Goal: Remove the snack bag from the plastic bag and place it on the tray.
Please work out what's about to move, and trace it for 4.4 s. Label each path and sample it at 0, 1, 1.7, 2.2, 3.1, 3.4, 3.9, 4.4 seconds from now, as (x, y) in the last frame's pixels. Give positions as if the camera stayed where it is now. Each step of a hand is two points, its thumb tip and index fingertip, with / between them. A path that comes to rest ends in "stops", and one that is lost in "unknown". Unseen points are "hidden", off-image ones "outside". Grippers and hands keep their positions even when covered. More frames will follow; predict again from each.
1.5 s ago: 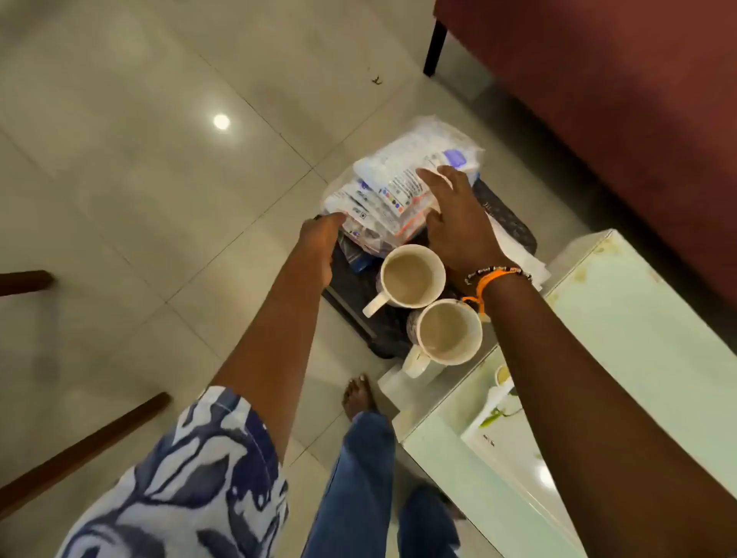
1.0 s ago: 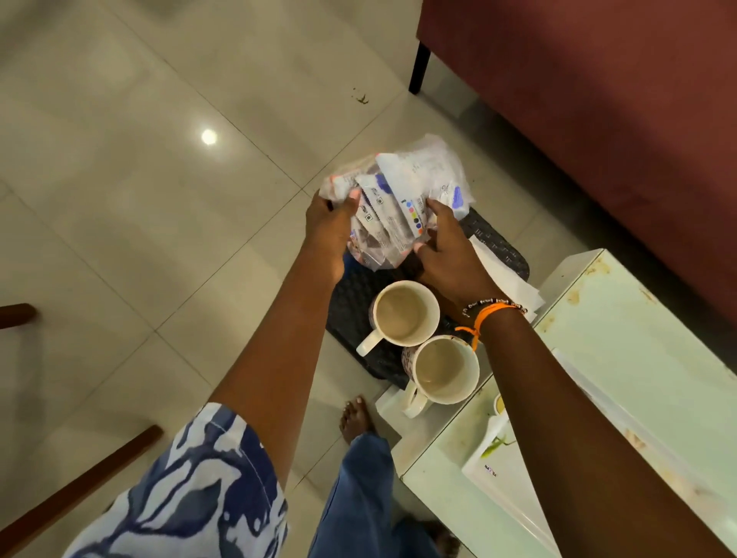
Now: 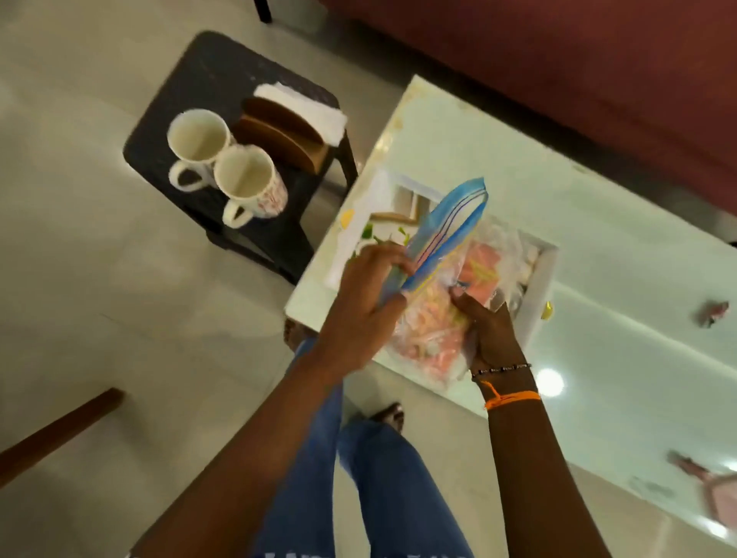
clear zip bag with blue seal: (443, 282) (449, 336) (425, 370) (435, 365) (458, 339) (460, 343) (425, 366) (422, 359)
orange Kurkure snack packet: hidden (442, 330) hidden hidden (567, 342) (533, 335) (526, 343) (526, 343)
orange Kurkure snack packet: hidden (420, 337) hidden hidden hidden hidden (385, 334) hidden
left hand: (403, 297)/(413, 273) (394, 312)/(396, 326) (363, 346)/(356, 358) (415, 356)/(407, 367) (477, 329)/(471, 286) (470, 332)/(463, 293) (375, 346)/(355, 308) (388, 344)/(373, 302)
right hand: (450, 293)/(452, 268) (513, 340)/(514, 338) (343, 310)/(342, 299) (390, 321)/(387, 303) (589, 359)/(592, 347) (553, 363)/(580, 352) (385, 313)/(376, 286) (378, 334)/(376, 312)

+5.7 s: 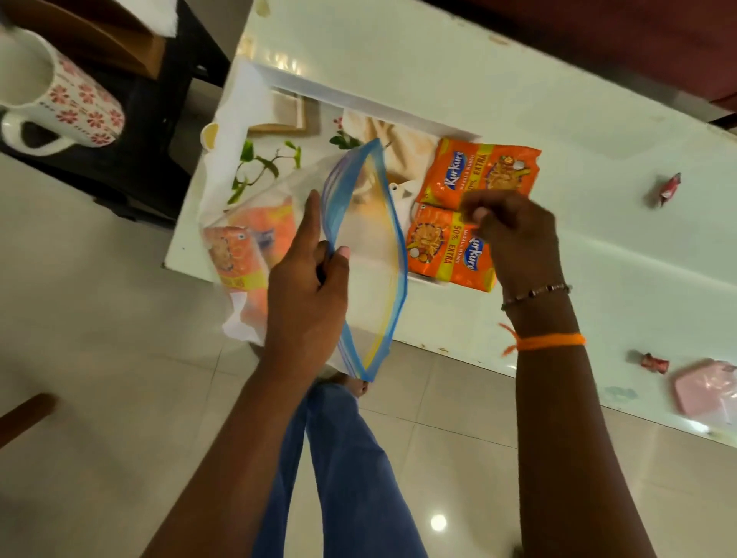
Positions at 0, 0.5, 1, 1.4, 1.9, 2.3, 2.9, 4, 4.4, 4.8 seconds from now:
clear zip bag with blue seal: (317, 259) (247, 283) (149, 316) (235, 260) (229, 252) (183, 268) (169, 305) (279, 290) (313, 283) (315, 273)
orange Kurkure snack packet: hidden hidden hidden (389, 162) (405, 134) stops
orange Kurkure snack packet: hidden hidden hidden hidden hidden hidden (175, 295) (385, 237) stops

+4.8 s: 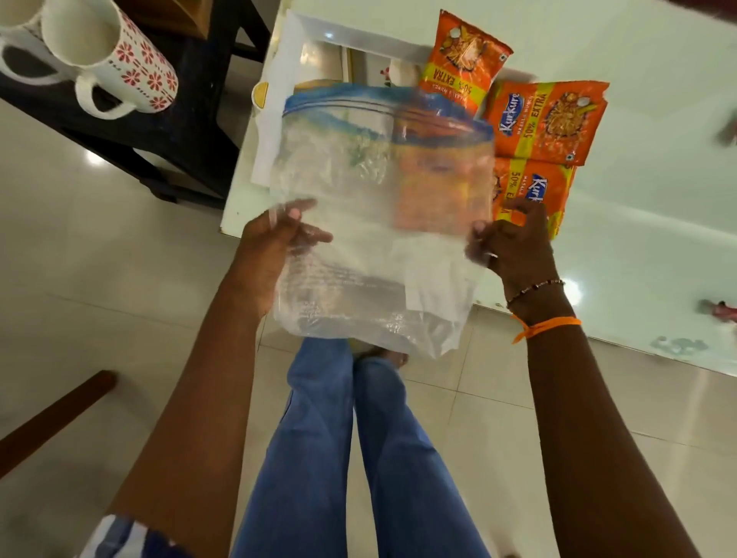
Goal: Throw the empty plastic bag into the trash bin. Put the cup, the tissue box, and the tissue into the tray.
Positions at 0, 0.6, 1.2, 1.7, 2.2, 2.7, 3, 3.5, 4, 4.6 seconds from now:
clear zip bag with blue seal: (380, 219) (435, 238) (566, 277) (651, 379) outside outside outside outside outside hidden
left hand: (298, 208)/(314, 197) (358, 216)/(352, 198) (588, 291)/(586, 254) (692, 382)/(706, 344) outside outside outside outside outside (425, 295)/(442, 276)
right hand: (479, 227)/(497, 202) (524, 265)/(539, 265) (700, 379)/(661, 364) (718, 423)/(720, 410) outside outside outside outside outside (459, 292)/(448, 293)

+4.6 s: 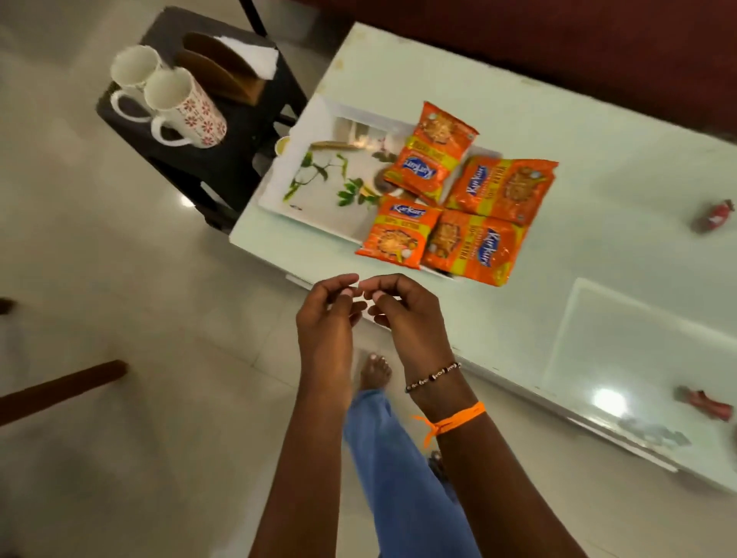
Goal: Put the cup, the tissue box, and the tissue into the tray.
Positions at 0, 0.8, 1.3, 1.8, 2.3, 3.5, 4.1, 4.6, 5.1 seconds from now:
white mug with red flowers: (138, 76) (138, 76) (140, 71) (148, 107) (271, 155) (292, 162) stops
white mug with red flowers and chipped rim: (184, 107) (184, 107) (198, 107) (217, 129) (338, 176) (346, 193) stops
brown wooden tissue holder: (221, 69) (221, 69) (221, 69) (221, 69) (221, 69) (221, 69) (233, 70) (331, 140) (340, 156)
left hand: (348, 294)/(360, 277) (110, 139)/(110, 123) (124, 89)/(142, 104) (138, 135)/(139, 134) (252, 181)/(258, 185) (201, 129)/(207, 122) (182, 85)/(184, 72) (283, 128)/(295, 120) (298, 145)/(307, 150)
right hand: (376, 297)/(357, 289) (168, 131)/(163, 130) (163, 119)/(161, 132) (199, 148)/(194, 163) (311, 193)/(310, 209) (219, 90)/(229, 87) (229, 69)/(245, 46) (345, 151)/(358, 123) (351, 164)/(361, 136)

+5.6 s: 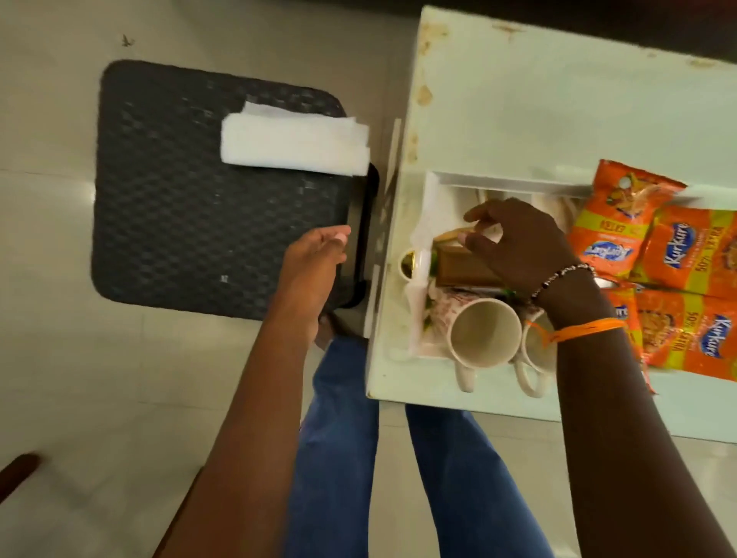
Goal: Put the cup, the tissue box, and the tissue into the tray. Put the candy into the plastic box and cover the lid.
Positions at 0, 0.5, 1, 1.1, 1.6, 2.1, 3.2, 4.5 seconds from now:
orange Kurkure snack packet: (693, 250) (693, 250) (693, 250) (693, 250) (693, 250) (693, 250) (717, 249) (718, 248)
orange Kurkure snack packet: (620, 219) (620, 219) (620, 219) (620, 219) (620, 219) (620, 219) (627, 203) (623, 205)
orange Kurkure snack packet: (628, 328) (628, 328) (628, 328) (628, 328) (628, 328) (628, 328) (628, 328) (584, 315)
folded white tissue: (296, 142) (303, 153) (478, 240) (513, 256) (525, 275) (513, 268) stops
left hand: (340, 234)/(355, 226) (268, 183)/(273, 174) (410, 242)/(406, 210) (447, 262)/(448, 236) (461, 275)/(468, 253) (463, 274)/(461, 240) (629, 230)/(613, 198) (611, 381)/(663, 340)
right hand: (459, 229)/(462, 212) (344, 160)/(366, 140) (519, 252)/(522, 217) (556, 267)/(559, 236) (574, 276)/(571, 255) (554, 277)/(553, 248) (682, 246)/(706, 218) outside

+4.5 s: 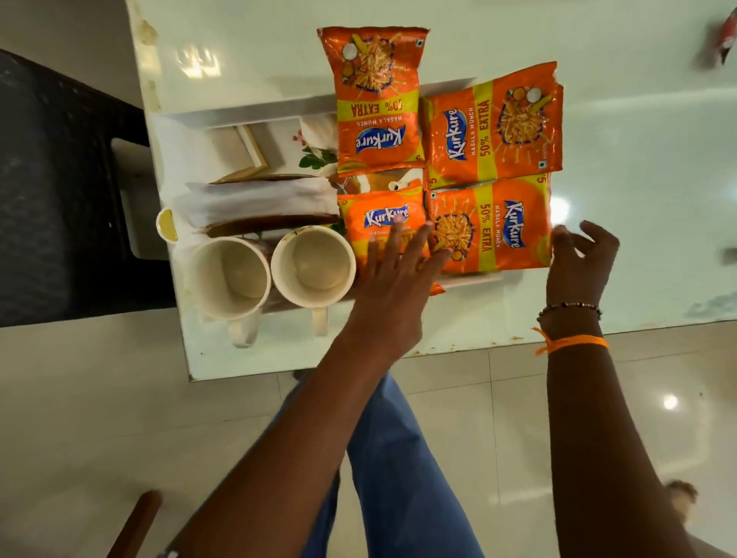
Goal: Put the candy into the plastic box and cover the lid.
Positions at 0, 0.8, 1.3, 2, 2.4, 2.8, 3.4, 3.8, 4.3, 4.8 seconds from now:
orange Kurkure snack packet: (491, 225) (491, 225) (535, 213) (690, 134) stops
orange Kurkure snack packet: (493, 127) (493, 127) (553, 106) (715, 32) (722, 31) stops
orange Kurkure snack packet: (375, 100) (375, 100) (431, 69) outside stops
orange Kurkure snack packet: (388, 236) (400, 236) (433, 228) (588, 148) (597, 145) stops
white mug with red flowers: (228, 277) (228, 277) (270, 264) (479, 136) (482, 148) stops
white mug with red flowers and chipped rim: (313, 267) (313, 267) (360, 253) (546, 139) (543, 145) stops
brown wooden tissue holder: (267, 212) (267, 212) (307, 186) (478, 87) (466, 95) stops
folded white tissue: (259, 200) (259, 200) (299, 177) (477, 76) (468, 83) stops
white printed serving tray: (340, 198) (348, 198) (381, 176) (534, 98) stops
left hand: (417, 299)/(451, 239) (224, 313)/(219, 297) (250, 290)/(240, 281) (408, 199)/(406, 180) (426, 208)/(417, 196) (558, 270)/(571, 259) outside outside outside outside
right hand: (559, 225)/(580, 223) (481, 273)/(482, 250) (520, 263)/(522, 248) (667, 189)/(665, 172) (673, 187)/(670, 169) outside outside outside outside outside

